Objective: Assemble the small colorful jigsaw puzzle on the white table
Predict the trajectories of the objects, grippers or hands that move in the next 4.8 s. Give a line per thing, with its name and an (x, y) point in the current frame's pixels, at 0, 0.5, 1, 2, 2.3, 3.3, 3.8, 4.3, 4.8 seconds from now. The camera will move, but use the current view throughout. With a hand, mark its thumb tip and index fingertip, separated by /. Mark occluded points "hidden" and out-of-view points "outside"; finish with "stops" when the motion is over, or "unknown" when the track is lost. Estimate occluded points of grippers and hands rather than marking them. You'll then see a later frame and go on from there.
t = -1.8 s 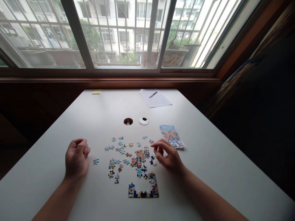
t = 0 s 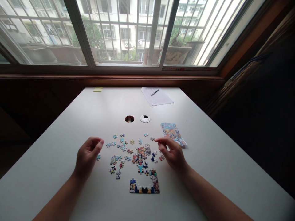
blue and white jigsaw piece: (118, 174) (118, 174) (119, 170) (118, 169) (119, 170) (119, 168) (121, 168) (122, 171) (125, 174)
left hand: (102, 141)/(101, 142) (118, 177)/(119, 169) (119, 174)/(122, 166) (115, 170)/(120, 168) (116, 168)/(121, 168) (115, 168)/(123, 167) (116, 168)/(123, 168) (118, 170)/(124, 170) (120, 173)/(127, 174)
right hand: (160, 143)/(156, 143) (160, 144)/(156, 143) (160, 144)/(156, 143) (160, 144)/(156, 143) (159, 144)/(155, 144) (156, 148)/(151, 147) stops

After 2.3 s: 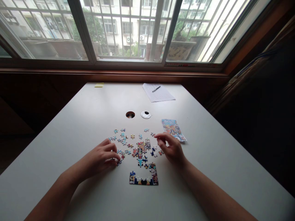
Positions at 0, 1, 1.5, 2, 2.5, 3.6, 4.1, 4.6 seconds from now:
blue and white jigsaw piece: (119, 162) (120, 161) (121, 161) (123, 163) (125, 167) stops
left hand: (116, 161)/(122, 161) (116, 161)/(123, 160) (116, 161)/(123, 160) (118, 163)/(124, 162) (120, 166)/(127, 166) (122, 169)/(124, 167) (119, 167)/(123, 165) (119, 166)/(122, 165)
right hand: (159, 139)/(155, 139) (156, 143)/(151, 142) stops

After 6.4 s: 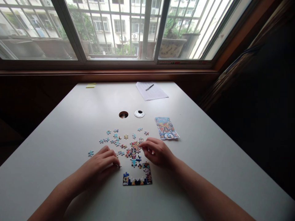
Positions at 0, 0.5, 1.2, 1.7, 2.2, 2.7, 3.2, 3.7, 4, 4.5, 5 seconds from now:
blue and white jigsaw piece: (119, 166) (119, 161) (125, 158) (129, 163) (130, 163) (131, 162) stops
left hand: (116, 166)/(119, 167) (115, 161)/(119, 161) (122, 160)/(124, 158) (126, 164)/(125, 164) (123, 160)/(125, 157) (119, 157)/(120, 157) stops
right hand: (144, 149)/(140, 149) (145, 149)/(140, 149) (140, 156)/(137, 156) (134, 166)/(131, 160) (135, 165)/(133, 161) (135, 164)/(135, 160) (136, 164)/(135, 160) (136, 164)/(135, 160) stops

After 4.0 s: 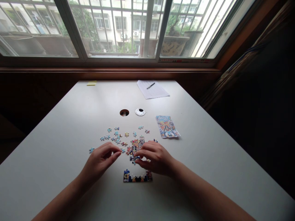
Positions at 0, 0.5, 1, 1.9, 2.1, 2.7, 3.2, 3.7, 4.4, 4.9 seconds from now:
blue and white jigsaw piece: (132, 158) (132, 158) (132, 159) (133, 158) (132, 159) (130, 161) (128, 168) (126, 170) stops
left hand: (120, 154)/(121, 154) (120, 154)/(121, 154) (120, 154)/(122, 154) (120, 154)/(122, 154) (123, 158)/(125, 157) (127, 163)/(129, 161) (115, 169)/(121, 173) (116, 173)/(125, 175) (117, 175)/(123, 177) (118, 176)/(123, 178)
right hand: (137, 161)/(136, 157) (137, 160)/(136, 157) (137, 159)/(136, 157) (137, 159)/(136, 157) (137, 161)/(136, 157) (134, 164)/(134, 160) (130, 169)/(132, 165) (131, 169)/(132, 166) (132, 174)/(133, 174) (133, 176)/(134, 176)

